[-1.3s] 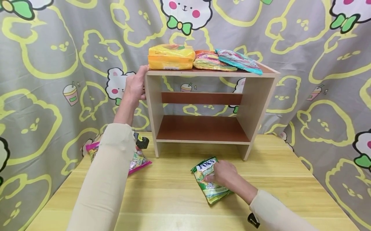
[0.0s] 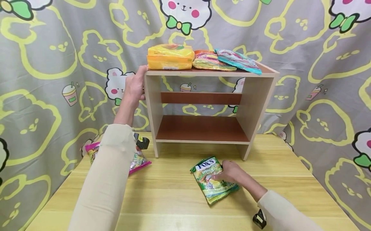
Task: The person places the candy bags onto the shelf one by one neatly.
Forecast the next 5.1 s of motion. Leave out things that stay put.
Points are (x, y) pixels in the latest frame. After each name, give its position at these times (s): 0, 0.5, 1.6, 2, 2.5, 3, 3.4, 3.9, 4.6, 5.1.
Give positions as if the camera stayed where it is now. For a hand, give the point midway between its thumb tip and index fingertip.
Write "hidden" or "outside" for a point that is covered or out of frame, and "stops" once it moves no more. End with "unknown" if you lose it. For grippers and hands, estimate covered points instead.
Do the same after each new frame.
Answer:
green Fox's candy bag: (213, 180) (213, 180) (214, 179) (214, 179) (214, 177) (219, 167) (225, 159) (235, 134) (260, 97) (261, 55)
right hand: (219, 173) (219, 168) (216, 171) (217, 169) (219, 167) (222, 162) (227, 153) (241, 128) (267, 86) (271, 49)

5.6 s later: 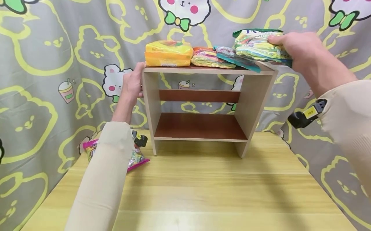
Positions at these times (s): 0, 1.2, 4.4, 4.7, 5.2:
green Fox's candy bag: (260, 46) (253, 53) (247, 51) (247, 51) (251, 54)
right hand: (272, 39) (268, 45) (266, 55) (264, 58) (278, 64)

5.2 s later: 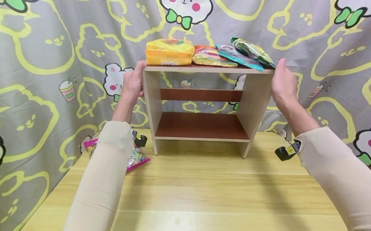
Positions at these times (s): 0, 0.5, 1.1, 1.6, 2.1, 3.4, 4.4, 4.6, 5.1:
left hand: (145, 69) (147, 68) (148, 68) (147, 68) (147, 68) (146, 70) (145, 69) (144, 71) (134, 99)
right hand: (282, 63) (260, 106) (249, 134) (249, 138) stops

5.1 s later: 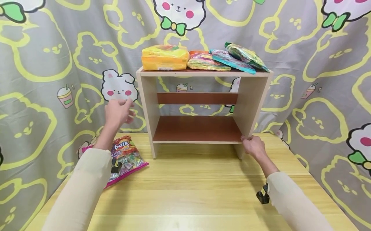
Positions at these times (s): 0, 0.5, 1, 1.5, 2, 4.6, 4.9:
large pink-edged fruit candy bag: (121, 158) (121, 158) (117, 157) (115, 157) (118, 158) (129, 164) (129, 163)
left hand: (131, 103) (122, 132) (122, 144) (123, 149) (128, 150) (114, 160) (113, 158)

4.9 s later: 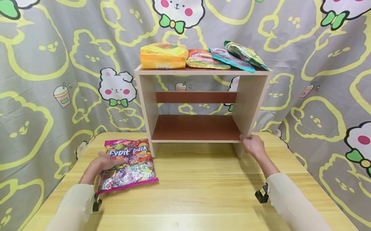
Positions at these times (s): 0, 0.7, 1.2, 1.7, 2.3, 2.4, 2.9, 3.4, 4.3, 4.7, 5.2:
large pink-edged fruit candy bag: (128, 164) (128, 162) (127, 163) (128, 162) (127, 162) (127, 162) (128, 160) (128, 158) (129, 155) (128, 156) (125, 161)
left hand: (111, 158) (112, 154) (113, 155) (114, 151) (114, 150) (115, 151) (121, 149) (122, 147) (126, 139) (128, 137) (131, 140)

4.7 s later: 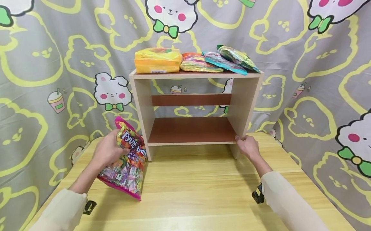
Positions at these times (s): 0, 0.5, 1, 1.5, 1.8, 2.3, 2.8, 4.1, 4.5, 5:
large pink-edged fruit candy bag: (124, 160) (121, 164) (120, 172) (133, 175) (141, 172) (154, 162) (167, 147) (178, 133) stops
left hand: (123, 141) (127, 144) (131, 149) (144, 153) (153, 152) (165, 144) (172, 128) (169, 121) (167, 122) (166, 126)

